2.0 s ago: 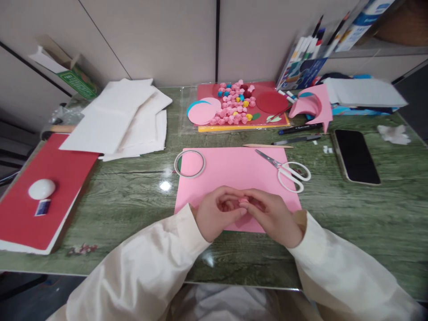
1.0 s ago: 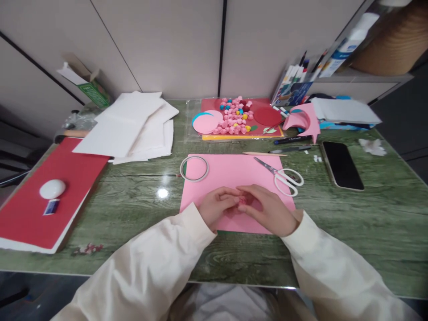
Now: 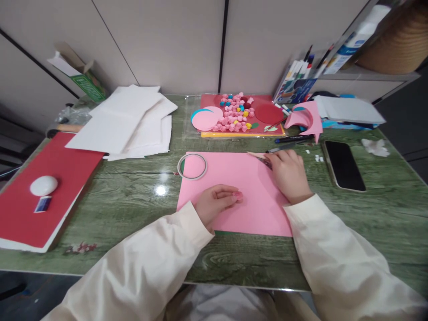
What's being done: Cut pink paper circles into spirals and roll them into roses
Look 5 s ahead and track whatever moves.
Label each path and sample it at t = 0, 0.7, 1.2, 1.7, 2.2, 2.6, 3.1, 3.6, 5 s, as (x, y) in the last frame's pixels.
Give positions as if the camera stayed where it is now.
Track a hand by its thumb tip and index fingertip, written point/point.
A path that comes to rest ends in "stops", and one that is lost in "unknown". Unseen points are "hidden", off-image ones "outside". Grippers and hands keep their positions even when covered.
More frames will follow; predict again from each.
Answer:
pointed wooden stick: (266, 158) (277, 215) (272, 219) (265, 226) (261, 231) (256, 236) (257, 230) (258, 235) (255, 241)
right hand: (270, 162)/(267, 158) (255, 210)/(255, 206) (252, 212)/(252, 213) (248, 213)/(249, 217) (244, 212)/(261, 228) (241, 216)/(241, 214) (244, 212)/(239, 208) (241, 213)/(248, 218) (241, 212)/(244, 213)

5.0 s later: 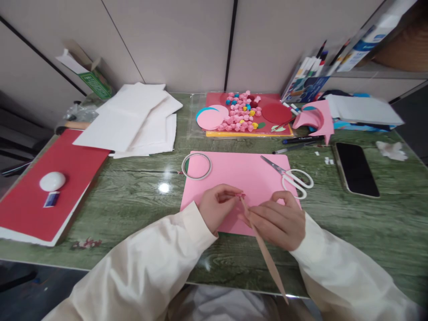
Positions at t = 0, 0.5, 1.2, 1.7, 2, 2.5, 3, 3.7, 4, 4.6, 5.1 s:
pointed wooden stick: (263, 247) (270, 254) (272, 259) (300, 219) (271, 208) (271, 209) (274, 206) stops
left hand: (241, 199)/(241, 193) (245, 203)/(245, 198) (244, 204)/(245, 199) (248, 204)/(243, 196) (247, 202)/(242, 196) (248, 203)/(240, 196) (246, 201)/(239, 192) (243, 199)/(237, 187) (246, 203)/(236, 191) (242, 198)/(239, 191) (244, 203)/(239, 190)
right hand: (247, 215)/(249, 216) (247, 218)/(266, 229) (248, 227)/(270, 237) (276, 196)/(268, 180) (243, 203)/(241, 192) (244, 202)/(242, 193) (250, 194)/(244, 188) (255, 186)/(246, 187) (253, 187)/(245, 187) stops

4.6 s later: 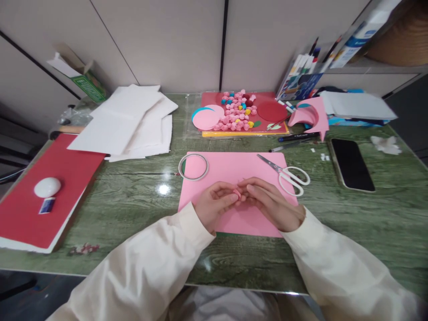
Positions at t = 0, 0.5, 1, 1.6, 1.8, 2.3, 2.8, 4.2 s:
small pink rolled paper rose: (237, 194) (239, 199) (241, 200) (239, 196) (239, 198) (242, 206) (241, 202) (241, 202)
left hand: (239, 197)/(235, 190) (240, 203)/(235, 190) (244, 206)/(236, 196) (243, 199)/(237, 191) (243, 202)/(236, 192) (245, 209)/(242, 201) stops

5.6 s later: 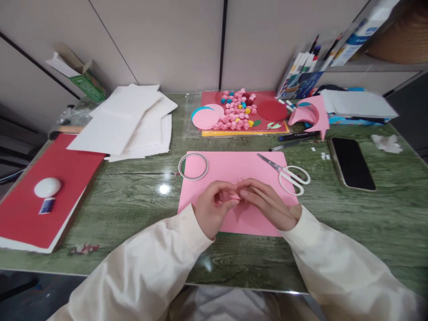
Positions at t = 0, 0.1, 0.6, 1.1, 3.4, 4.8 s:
pointed wooden stick: (267, 202) (267, 202) (268, 202) (268, 201) (263, 209) (291, 156)
pink paper circle: (206, 119) (206, 119) (206, 119) (206, 119) hidden (236, 176)
right hand: (243, 192)/(237, 190) (242, 192)/(237, 190) (242, 193)/(238, 191) (243, 193)/(239, 192) (238, 200)/(234, 197) (291, 166)/(298, 160)

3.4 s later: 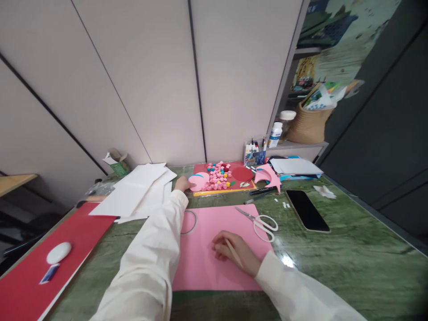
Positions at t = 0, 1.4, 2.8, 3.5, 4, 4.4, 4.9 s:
pointed wooden stick: (233, 251) (259, 207) (248, 208) stops
white-handled scissors: (255, 220) (255, 220) (231, 238) stops
pink paper circle: hidden (218, 227) (200, 215) stops
right hand: (216, 245)/(215, 245) (260, 215)/(265, 211) (227, 242)/(233, 256) (226, 244)/(231, 258) (226, 243)/(231, 259) (224, 243)/(230, 259) (225, 243)/(230, 263)

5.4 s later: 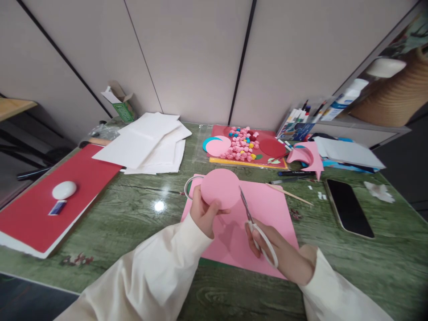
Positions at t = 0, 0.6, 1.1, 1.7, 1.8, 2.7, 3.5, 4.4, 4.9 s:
left hand: (222, 198)/(210, 185) (222, 198)/(211, 188) (223, 201)/(212, 187) (221, 200)/(213, 191) (221, 199)/(213, 191) (221, 200)/(215, 189) (220, 200)/(216, 194) (218, 197)/(215, 192) (219, 198)/(217, 196)

